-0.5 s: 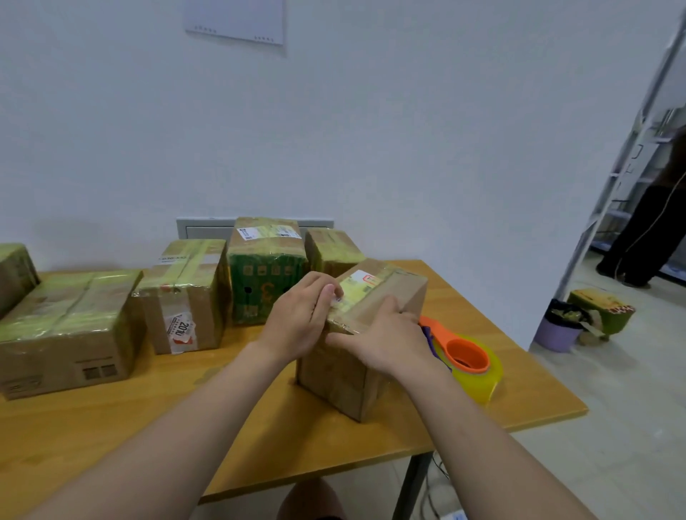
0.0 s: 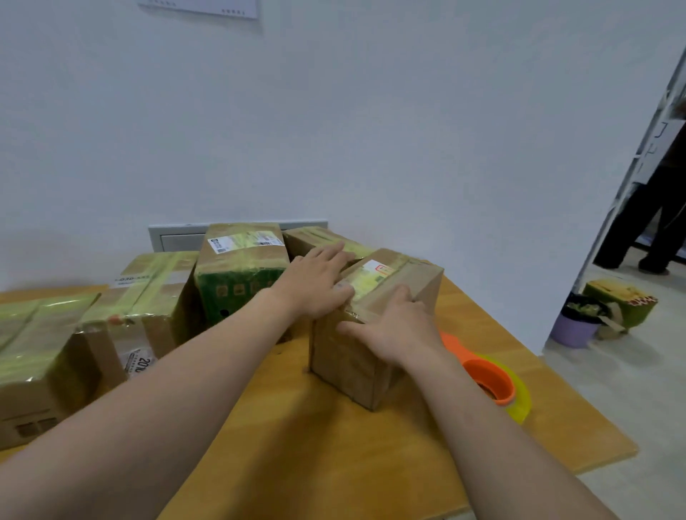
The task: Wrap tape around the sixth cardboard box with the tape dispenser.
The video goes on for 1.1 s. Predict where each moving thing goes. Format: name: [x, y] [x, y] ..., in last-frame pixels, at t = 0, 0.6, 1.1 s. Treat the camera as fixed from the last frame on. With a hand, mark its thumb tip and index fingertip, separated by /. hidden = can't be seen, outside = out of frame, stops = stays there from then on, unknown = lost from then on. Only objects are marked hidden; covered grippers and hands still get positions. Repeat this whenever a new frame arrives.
brown cardboard box with yellow-white label: [373, 325] [395, 298] [375, 280]
small narrow taped cardboard box: [322, 247] [332, 264] [319, 266]
left hand: [352, 282]/[354, 251] [339, 263]/[340, 245] [324, 269]/[333, 258]
right hand: [337, 324]/[395, 298] [381, 304]/[423, 266] [385, 293]/[401, 250]

